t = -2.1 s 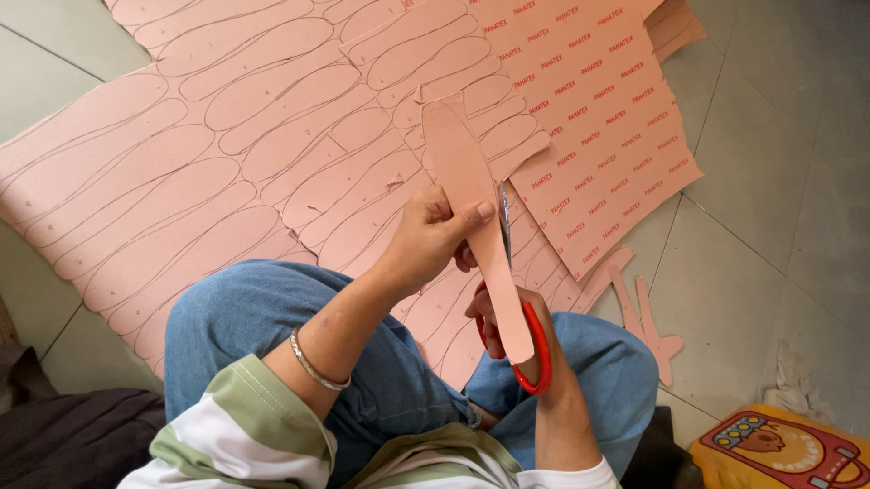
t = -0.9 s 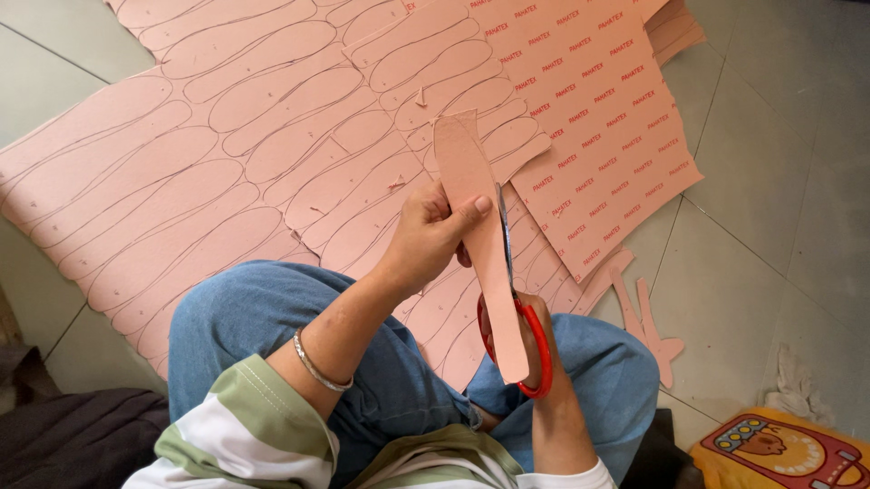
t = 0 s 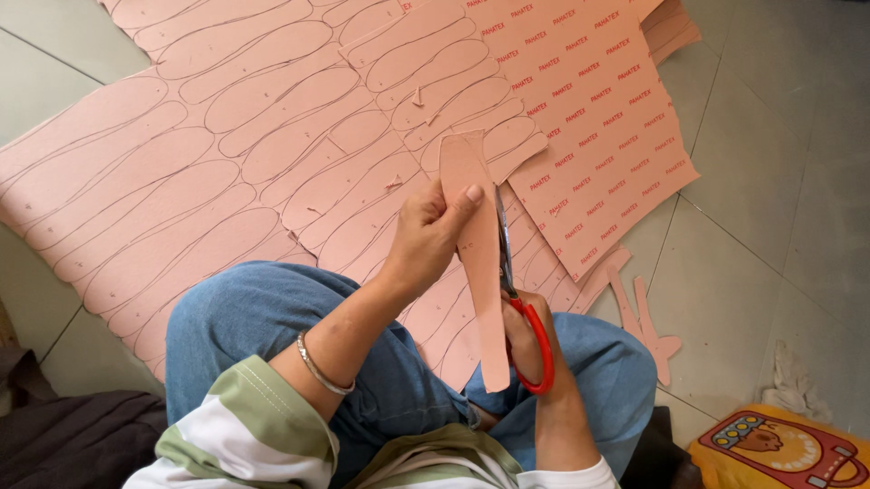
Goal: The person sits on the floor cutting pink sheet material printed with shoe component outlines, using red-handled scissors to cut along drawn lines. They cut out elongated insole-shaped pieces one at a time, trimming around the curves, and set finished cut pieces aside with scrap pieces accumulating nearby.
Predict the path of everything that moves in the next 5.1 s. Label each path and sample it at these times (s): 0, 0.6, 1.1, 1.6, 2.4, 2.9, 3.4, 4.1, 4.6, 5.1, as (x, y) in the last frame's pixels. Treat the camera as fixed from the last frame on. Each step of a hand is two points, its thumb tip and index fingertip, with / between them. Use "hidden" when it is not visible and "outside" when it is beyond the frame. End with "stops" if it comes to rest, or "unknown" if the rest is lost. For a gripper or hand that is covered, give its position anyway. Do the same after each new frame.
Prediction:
red-handled scissors: (511, 291) (512, 289) (514, 285) (502, 286) (517, 280) (516, 281) (526, 276) (535, 270) (558, 275) (545, 264)
pink insole-shaped piece: (478, 258) (480, 276) (482, 286) (471, 290) (477, 308) (474, 310) (468, 314) (480, 238) (465, 211) (443, 186)
left hand: (478, 193)/(480, 206) (480, 201)/(485, 202) (490, 212)/(494, 220) (485, 204)/(490, 209) (495, 221)/(501, 228) (496, 224)/(502, 230) (501, 232)/(502, 239) (462, 181)/(474, 187) (397, 128)/(438, 155) (506, 237)/(518, 230)
right hand: (494, 297)/(481, 315) (499, 294)/(489, 326) (498, 291)/(489, 317) (490, 292)/(484, 321) (499, 282)/(492, 308) (497, 282)/(494, 316) (511, 285)/(502, 311) (513, 298)/(502, 288) (527, 289)/(517, 286) (513, 269)/(506, 273)

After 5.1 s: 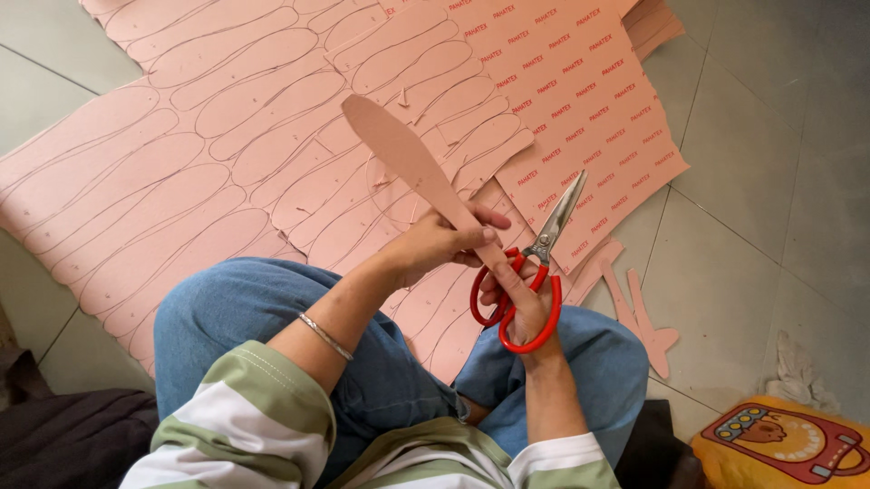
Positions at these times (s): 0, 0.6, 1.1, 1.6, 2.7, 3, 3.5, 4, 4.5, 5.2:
red-handled scissors: (536, 258) (569, 244) (545, 236) (512, 263) (543, 245) (625, 262) (541, 244) (499, 262) (566, 265) (556, 275)
pink insole-shaped piece: (431, 183) (419, 239) (458, 323) (436, 290) (487, 266) (496, 179) (538, 192) (475, 218) (437, 199) (438, 203)
left hand: (493, 231)/(506, 224) (494, 258)/(523, 238) (495, 236)/(495, 231) (482, 207)/(480, 209) (440, 168)/(435, 161) (404, 159)/(400, 135) (473, 259)/(481, 237) (474, 213)/(477, 207) (443, 194)/(458, 188) (442, 198)/(459, 195)
right hand: (503, 264)/(498, 268) (540, 243)/(528, 240) (520, 247)/(507, 249) (512, 271)/(485, 279) (548, 253)/(514, 267) (605, 244)/(588, 252) (501, 239)/(507, 232) (457, 278)/(462, 273) (562, 271)/(536, 279) (562, 284)/(528, 296)

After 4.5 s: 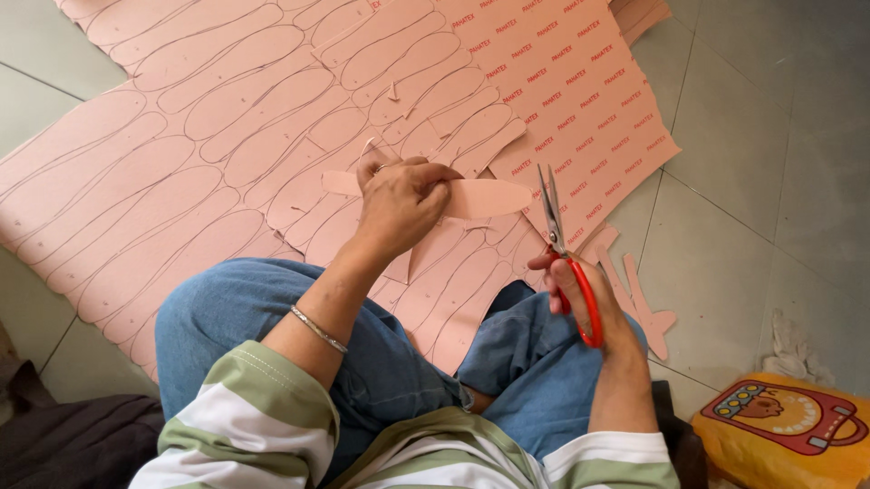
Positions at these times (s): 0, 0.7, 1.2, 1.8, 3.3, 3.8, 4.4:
red-handled scissors: (563, 253) (553, 264) (551, 262) (550, 261) (591, 254) (679, 269) (729, 357)
pink insole-shaped piece: (432, 193) (433, 196) (432, 196) (433, 197) (465, 235) (572, 253) hidden
left hand: (438, 187)/(452, 181) (437, 191)/(454, 188) (437, 190)/(453, 187) (436, 192)/(453, 191) (467, 230)/(476, 223) (441, 207)/(438, 208) (407, 229)/(398, 203)
right hand: (559, 259)/(534, 268) (560, 272)/(526, 286) (562, 271)/(521, 285) (563, 270)/(524, 288) (579, 276)/(563, 275) (646, 279)/(644, 271) (701, 337)/(698, 341)

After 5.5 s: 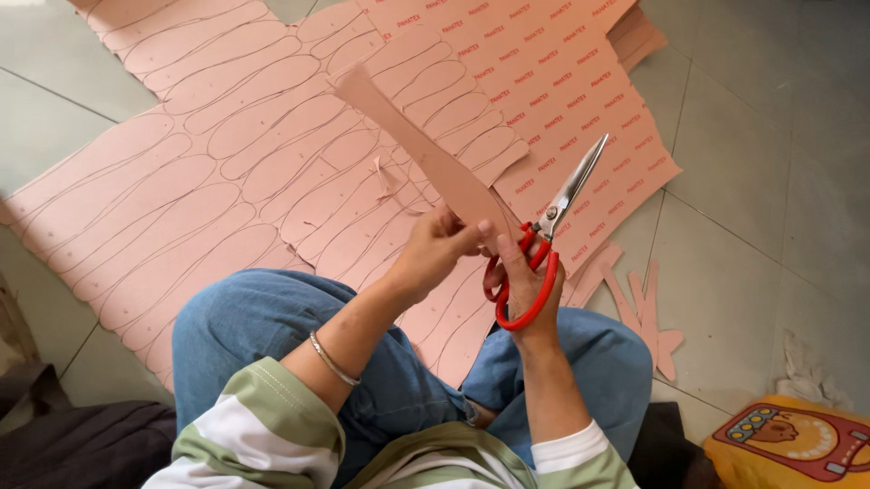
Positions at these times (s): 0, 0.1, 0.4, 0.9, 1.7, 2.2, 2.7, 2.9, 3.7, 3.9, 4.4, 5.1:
red-handled scissors: (544, 231) (531, 240) (496, 265) (494, 265) (497, 264) (499, 268) (496, 269) (498, 268) (500, 266) (499, 265) (560, 239) (577, 234)
pink insole-shaped piece: (432, 160) (397, 148) (394, 139) (406, 128) (402, 133) (406, 128) (417, 124) (418, 126) (433, 135) (431, 134) (454, 166) (456, 274)
left hand: (486, 219)/(490, 213) (460, 188)/(461, 201) (465, 197)/(461, 187) (476, 202)/(467, 183) (476, 205)/(464, 185) (475, 209)/(464, 191) (468, 197)/(470, 199) (469, 198)/(472, 199) (479, 210)/(477, 205) (476, 208)/(474, 205) (492, 218)/(498, 236) (486, 225)/(490, 225)
right hand: (511, 240)/(508, 238) (507, 247)/(493, 251) (495, 285)/(468, 265) (497, 283)/(461, 267) (512, 284)/(468, 282) (513, 286)/(480, 292) (517, 290)/(473, 298) (518, 286)/(474, 297) (526, 280)/(474, 299) (523, 278)/(480, 306) (520, 249)/(524, 248) (574, 240)/(535, 244)

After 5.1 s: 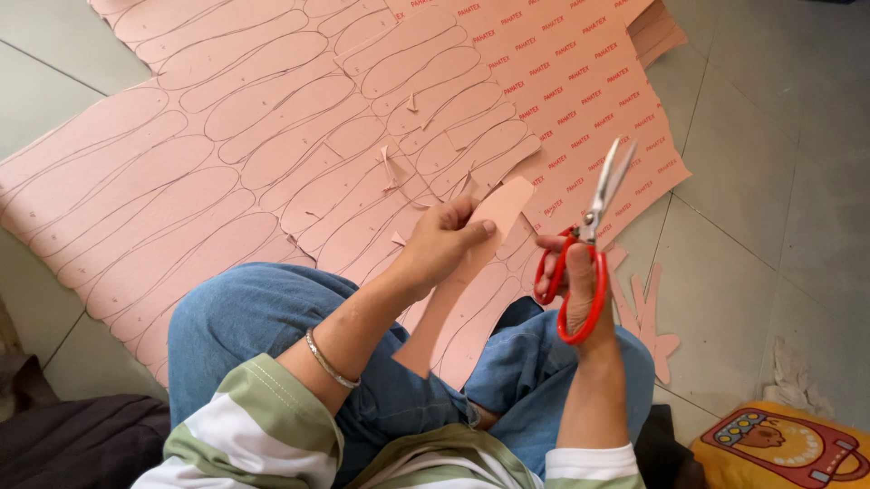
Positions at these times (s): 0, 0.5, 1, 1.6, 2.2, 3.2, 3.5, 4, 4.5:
red-handled scissors: (587, 238) (523, 250) (527, 249) (531, 251) (536, 252) (589, 255) (658, 257) (540, 257) (507, 265)
pink insole-shaped piece: (459, 272) (486, 276) (488, 283) (490, 289) (491, 291) (473, 208) (518, 201) (406, 133) (407, 133)
left hand: (494, 224)/(497, 223) (499, 229)/(495, 223) (500, 234)/(497, 225) (503, 239)/(502, 225) (506, 241)/(500, 232) (440, 170)/(437, 161) (437, 173)/(415, 152) (475, 203)/(476, 194) (490, 207)/(483, 194)
right hand: (585, 244)/(542, 244) (531, 264)/(504, 288) (537, 265)/(507, 285) (548, 264)/(515, 285) (559, 265)/(512, 282) (545, 273)/(543, 270) (607, 257)/(603, 251) (535, 274)/(503, 259) (512, 289)/(475, 271)

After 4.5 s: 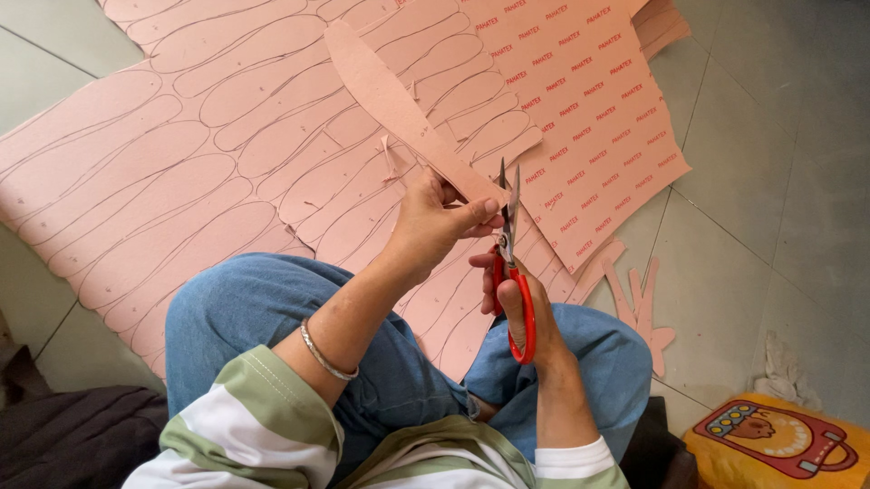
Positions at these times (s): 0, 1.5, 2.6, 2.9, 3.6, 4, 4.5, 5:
red-handled scissors: (507, 258) (506, 255) (528, 290) (519, 295) (545, 249) (604, 239) (637, 234) (626, 216)
pink insole-shaped piece: (408, 122) (393, 146) (438, 133) (440, 134) (482, 166) (473, 188) (498, 216) (504, 312)
left hand: (492, 200)/(484, 185) (495, 198)/(492, 202) (489, 236)/(483, 229) (486, 240)/(480, 233) (507, 239)/(500, 240) (460, 169)/(459, 136) (418, 139)/(420, 100) (511, 250)/(521, 219)
right hand: (514, 282)/(474, 264) (519, 277)/(480, 273) (547, 301)/(514, 322) (540, 309)/(508, 332) (509, 266)/(504, 264) (568, 247)/(569, 243) (591, 247)/(592, 234) (584, 243)/(579, 234)

